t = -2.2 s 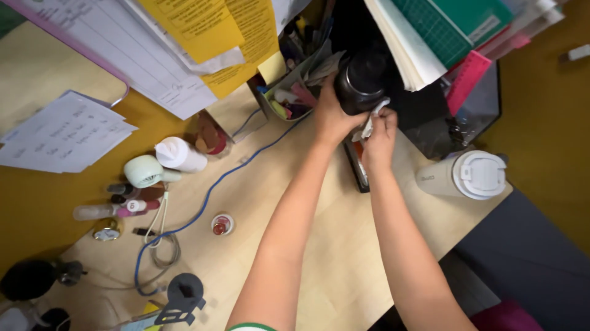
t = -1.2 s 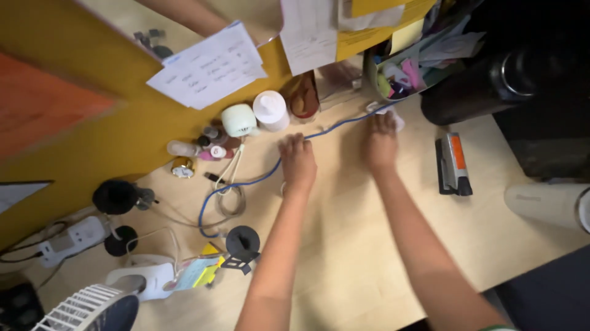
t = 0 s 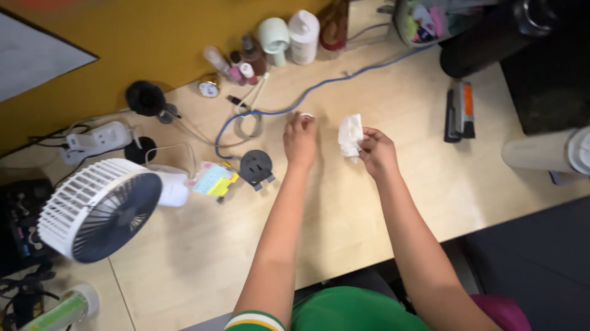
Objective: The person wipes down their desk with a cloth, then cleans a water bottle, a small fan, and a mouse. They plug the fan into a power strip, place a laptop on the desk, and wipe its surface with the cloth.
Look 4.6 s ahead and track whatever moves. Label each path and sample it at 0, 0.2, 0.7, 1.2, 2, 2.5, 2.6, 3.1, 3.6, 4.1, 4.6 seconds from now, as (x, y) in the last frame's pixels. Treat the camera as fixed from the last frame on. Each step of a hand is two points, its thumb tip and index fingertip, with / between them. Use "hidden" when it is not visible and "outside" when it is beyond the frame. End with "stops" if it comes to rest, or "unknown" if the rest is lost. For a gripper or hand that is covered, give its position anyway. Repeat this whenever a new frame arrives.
white wiping cloth: (350, 135) (361, 137) (411, 151) (329, 97) (289, 141) (379, 136) (384, 137) (300, 136) (281, 138) (257, 164) (298, 142)
small white jar with red label: (305, 117) (331, 122) (368, 131) (407, 140) stops
black phone stand: (257, 168) (257, 168) (257, 168) (257, 168) (271, 170) (370, 116) (379, 110) (366, 124) stops
bunny-eared holder with sticky notes: (213, 179) (213, 179) (213, 179) (213, 179) (213, 179) (213, 179) (213, 179) (213, 179) (217, 180) (191, 159) (193, 149)
coiled gray USB cable: (247, 123) (247, 123) (247, 123) (247, 123) (247, 123) (247, 123) (247, 123) (247, 123) (247, 123) (247, 123) (224, 152)
left hand: (309, 131)/(311, 119) (329, 133)/(333, 123) (399, 140)/(404, 128) (297, 157)/(297, 149) (265, 168)/(266, 154) (366, 111)/(373, 103) (374, 109)/(379, 101) (268, 174)/(265, 168) (233, 181)/(223, 175) (211, 162)/(194, 157) (258, 152)/(257, 145)
right hand: (363, 142)/(361, 130) (374, 143)/(373, 132) (422, 162)/(424, 148) (341, 114)/(336, 103) (303, 157)/(296, 149) (392, 144)/(392, 131) (395, 142)/(398, 129) (305, 155)/(301, 147) (289, 166)/(276, 143) (267, 176)/(259, 163) (309, 139)/(304, 128)

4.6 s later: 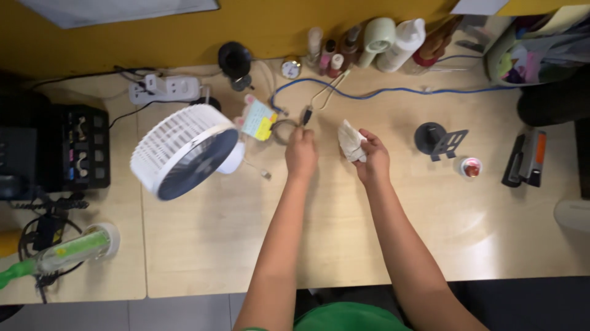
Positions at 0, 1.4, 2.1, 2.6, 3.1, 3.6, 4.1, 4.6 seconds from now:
white wiping cloth: (351, 142) (399, 95) (421, 87) (394, 100) (346, 98) (368, 88) (363, 96) (347, 85)
blue network cable: (387, 89) (376, 98) (455, 82) (382, 94) (375, 85) (394, 87) (413, 86) (390, 80)
coiled gray USB cable: (288, 131) (319, 131) stops
left hand: (311, 142)/(312, 134) (354, 110)/(356, 103) (416, 107)/(407, 78) (367, 100)/(366, 88) (326, 101)/(327, 92) (363, 105)/(361, 86) (357, 103)/(358, 99) (341, 92)/(343, 86)
right hand: (364, 141)/(361, 130) (405, 92)/(405, 87) (421, 87)/(427, 91) (401, 94)/(409, 99) (350, 94)/(359, 101) (381, 85)/(371, 88) (401, 83)/(392, 88) (365, 80)/(360, 85)

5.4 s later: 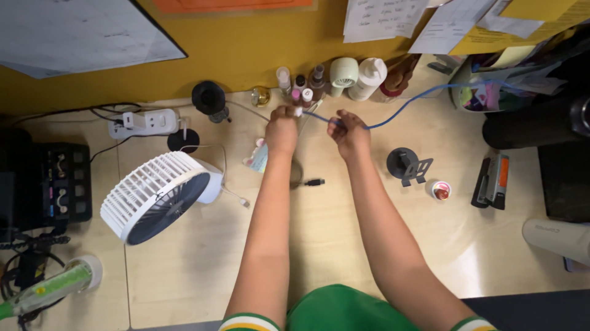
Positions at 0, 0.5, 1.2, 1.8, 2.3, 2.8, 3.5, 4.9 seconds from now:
white wiping cloth: (297, 111) (313, 120) (321, 153) (298, 149) (264, 198) (223, 240) (217, 232) hidden
blue network cable: (373, 127) (344, 122) stops
coiled gray USB cable: (297, 176) (297, 176) (285, 177) (254, 162) (246, 179) stops
left hand: (292, 117)/(291, 112) (301, 118)/(301, 112) (298, 188)/(292, 176) (260, 175)/(258, 170) (251, 213)/(251, 206) (195, 243)/(196, 237) (248, 232)/(239, 222) outside
right hand: (344, 112)/(340, 112) (335, 120)/(324, 131) (319, 168)/(323, 146) (307, 163)/(301, 147) (269, 216)/(269, 197) (240, 236)/(234, 223) (275, 241)/(276, 227) outside

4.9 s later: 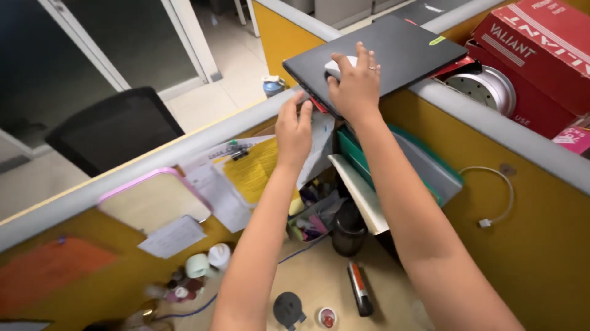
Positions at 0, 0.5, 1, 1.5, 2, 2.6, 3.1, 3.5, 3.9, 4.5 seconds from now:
white computer mouse: (339, 66) (323, 85) (241, 216) outside outside outside outside outside outside outside
left hand: (307, 101)/(302, 91) (297, 107)/(295, 97) (232, 220)/(237, 200) outside outside outside outside outside outside outside
right hand: (331, 80)/(335, 55) (325, 94)/(329, 77) (247, 229)/(254, 204) outside outside outside outside outside outside outside

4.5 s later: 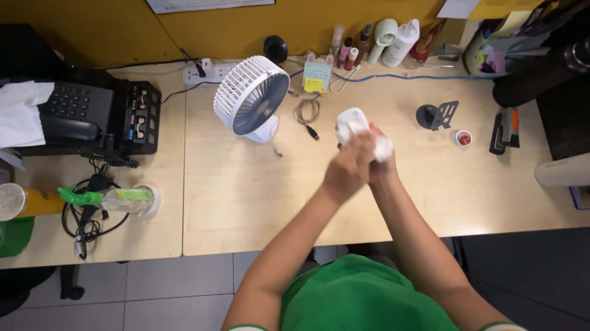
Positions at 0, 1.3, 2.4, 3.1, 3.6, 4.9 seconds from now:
white wiping cloth: (371, 143) (357, 115) (356, 113) (344, 103) (342, 120) (350, 132)
white computer mouse: (353, 127) (367, 128) (359, 139) (353, 129) (359, 132) (352, 124)
left hand: (366, 151)/(371, 136) (350, 127)/(349, 119) (351, 119)/(350, 113) (342, 116)/(341, 110) (345, 123)/(341, 112) (357, 146)/(359, 135)
right hand: (374, 129)/(355, 125) (391, 115)/(361, 107) (373, 123)/(356, 113) (344, 143)/(365, 105) (358, 136)/(361, 119) (375, 121)/(363, 113)

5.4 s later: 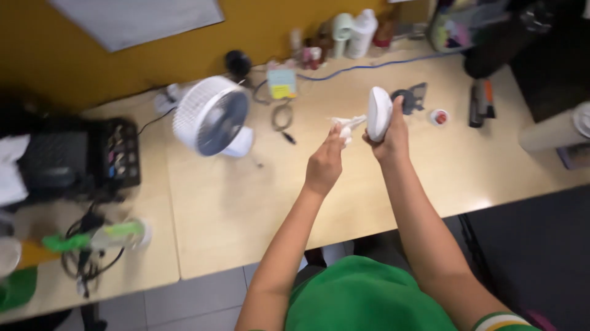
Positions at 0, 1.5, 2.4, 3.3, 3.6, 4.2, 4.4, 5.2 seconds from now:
white wiping cloth: (346, 127) (406, 86) (250, 167) (224, 180) stops
white computer mouse: (379, 113) (422, 99) stops
white desk fan: (211, 116) (211, 116) (211, 116) (217, 117) (227, 94) (252, 97) (227, 107) (228, 118)
left hand: (339, 145)/(340, 134) (381, 97)/(379, 97) (255, 166)/(251, 164) (236, 144)/(193, 137) (240, 125)/(207, 118) (262, 127)/(233, 109) (234, 141)/(199, 125) (284, 139)/(271, 128)
right hand: (400, 102)/(379, 106) (419, 104)/(427, 95) (263, 165)/(257, 162) (264, 142)/(261, 138) (276, 130)/(273, 125) (248, 100)/(244, 96) (251, 105)/(245, 86) (278, 121)/(269, 102)

